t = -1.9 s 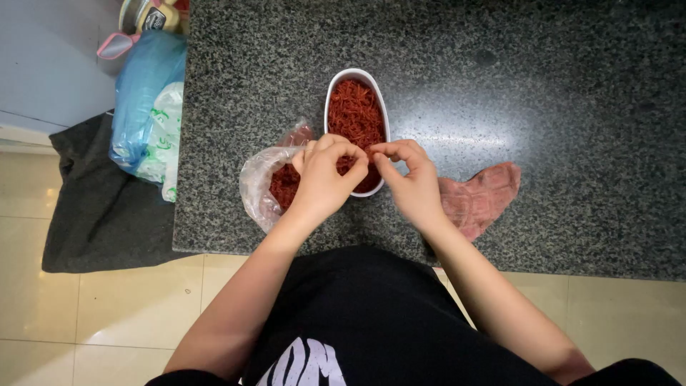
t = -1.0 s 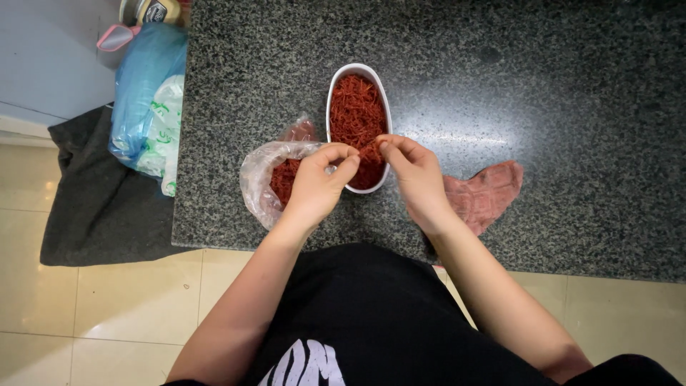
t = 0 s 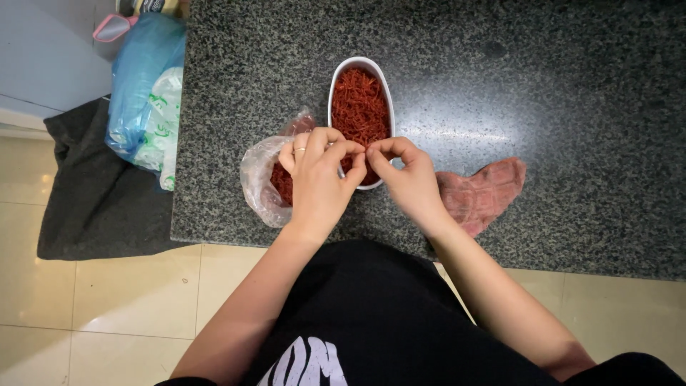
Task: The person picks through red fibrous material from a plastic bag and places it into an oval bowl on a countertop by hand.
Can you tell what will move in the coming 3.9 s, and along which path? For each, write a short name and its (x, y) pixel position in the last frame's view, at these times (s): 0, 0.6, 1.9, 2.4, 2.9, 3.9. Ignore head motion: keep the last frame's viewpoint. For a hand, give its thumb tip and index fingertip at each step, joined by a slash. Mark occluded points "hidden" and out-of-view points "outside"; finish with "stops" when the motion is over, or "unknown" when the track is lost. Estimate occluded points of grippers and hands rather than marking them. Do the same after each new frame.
white oval bowl: (360, 122) (360, 122) (360, 122) (359, 121) (370, 135) (367, 138)
left hand: (363, 159)/(356, 155) (363, 160)/(356, 156) (338, 149)/(340, 131) (290, 185)/(290, 170) (296, 198)/(288, 175) (299, 186)/(303, 173)
right hand: (373, 154)/(371, 152) (372, 157)/(372, 155) (377, 147)/(377, 135) (382, 174)/(396, 167) (403, 175)/(418, 160) (358, 208)/(345, 198)

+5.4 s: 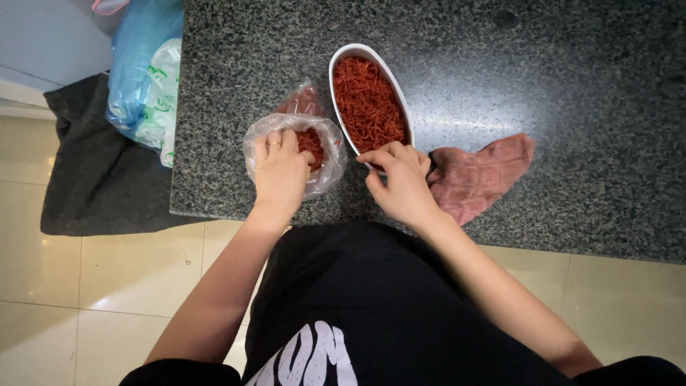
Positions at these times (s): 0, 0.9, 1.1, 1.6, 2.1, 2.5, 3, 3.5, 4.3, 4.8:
left hand: (305, 165)/(308, 162) (365, 142)/(364, 142) (372, 139)/(376, 141) (371, 140)/(373, 138) (367, 137)/(371, 136) (374, 141)/(367, 136) (379, 142)/(374, 138) (378, 146)/(370, 144) stops
right hand: (372, 175)/(361, 163) (377, 150)/(379, 144) (384, 150)/(384, 143) (385, 146)/(382, 145) (392, 139)/(393, 142) (382, 142)/(382, 138) (385, 140)/(384, 138) (383, 143)/(384, 144) (385, 142)/(385, 138) (381, 148)/(382, 147)

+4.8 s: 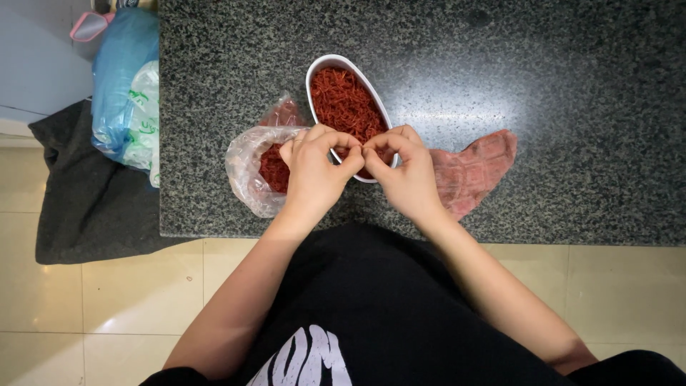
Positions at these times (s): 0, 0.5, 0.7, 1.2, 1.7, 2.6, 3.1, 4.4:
clear plastic bag of red fibers: (268, 165) (268, 165) (268, 165) (268, 165) (268, 165) (279, 176) (281, 168) (260, 177)
small clump of red fibers: (362, 147) (365, 140) (369, 135) hidden hidden hidden hidden hidden
left hand: (361, 153)/(356, 150) (354, 143)/(351, 143) (355, 142)/(357, 135) (350, 136)/(355, 129) (285, 164)/(289, 152) (272, 154)/(238, 129) (244, 134)/(248, 140) (256, 137)/(246, 129)
right hand: (366, 153)/(368, 152) (377, 146)/(381, 137) (381, 141)/(380, 136) (378, 152)/(383, 147) (381, 159)/(382, 151) (362, 163)/(361, 155) (347, 169)/(349, 151) (282, 156)/(280, 134)

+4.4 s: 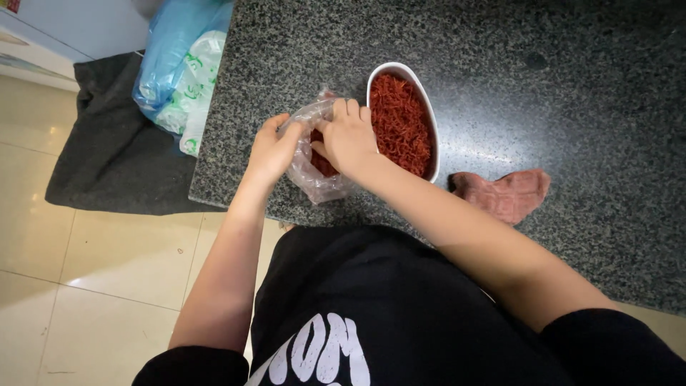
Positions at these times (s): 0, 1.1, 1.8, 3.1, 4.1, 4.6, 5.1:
clear plastic bag of red fibers: (324, 150) (324, 148) (335, 162) (332, 164) (336, 160) (345, 156) (345, 156)
left hand: (299, 123)/(284, 115) (297, 124)/(283, 117) (313, 134)/(292, 111) (303, 129)/(300, 114) (303, 130)/(291, 108) (341, 162)/(338, 158) (332, 159)/(329, 155)
right hand: (316, 146)/(318, 126) (319, 148)/(320, 125) (352, 169)/(356, 149) (324, 149)/(336, 132) (352, 168)/(363, 157) (348, 167)/(357, 153) (359, 157)/(361, 152)

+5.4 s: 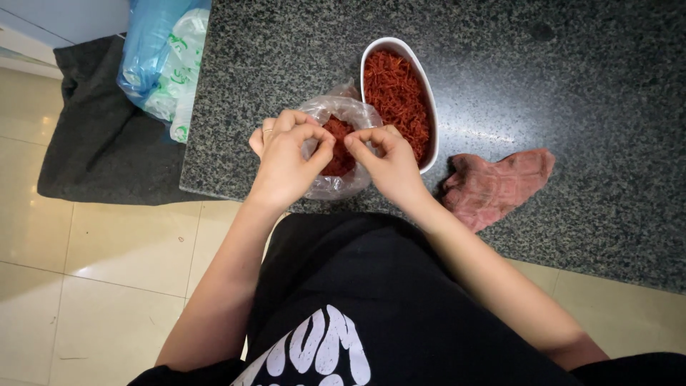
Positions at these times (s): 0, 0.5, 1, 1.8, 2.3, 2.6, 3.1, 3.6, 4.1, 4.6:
small clump of red fibers: hidden hidden hidden (347, 142) (356, 139) (352, 138) (366, 132) (407, 139) stops
left hand: (331, 147)/(327, 143) (322, 153)/(318, 149) (328, 158)/(325, 146) (332, 152)/(330, 143) (336, 152)/(335, 136) (342, 146)/(340, 133) (360, 142)/(355, 135) (397, 136)/(393, 136) stops
right hand: (351, 145)/(352, 140) (361, 159)/(362, 148) (346, 166)/(352, 153) (357, 148)/(356, 146) (365, 142)/(363, 146) (361, 142)/(355, 147) (373, 142)/(367, 141) (419, 146)/(416, 145) (402, 150)/(416, 138) (416, 143)/(415, 141)

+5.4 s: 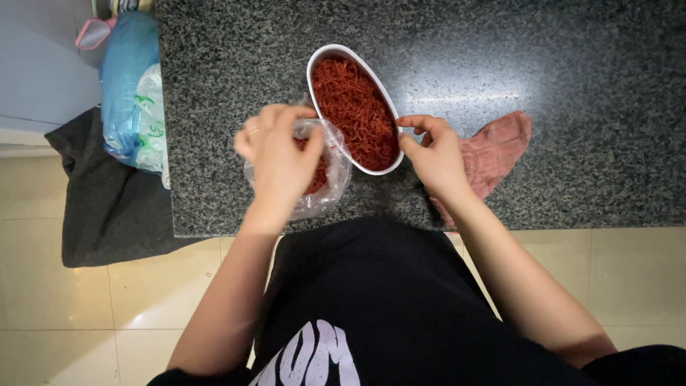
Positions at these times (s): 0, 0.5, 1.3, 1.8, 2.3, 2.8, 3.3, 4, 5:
small clump of red fibers: hidden hidden (299, 160) (330, 138) (365, 129) (373, 141) (377, 141) (371, 140) (389, 142)
left hand: (318, 132)/(312, 120) (278, 178)/(281, 171) (295, 175)/(288, 158) (313, 168)/(310, 160) (359, 156)/(354, 152) (372, 150)/(362, 146) (368, 147)/(362, 149) (366, 150)/(358, 152) (383, 147)/(375, 139)
right hand: (401, 138)/(399, 124) (337, 166)/(337, 153) (307, 167)/(308, 158) (340, 140)/(329, 138) (378, 132)/(365, 127) (383, 141)/(373, 143) (385, 143)/(385, 143) (381, 142)/(383, 131) (399, 145)/(392, 148)

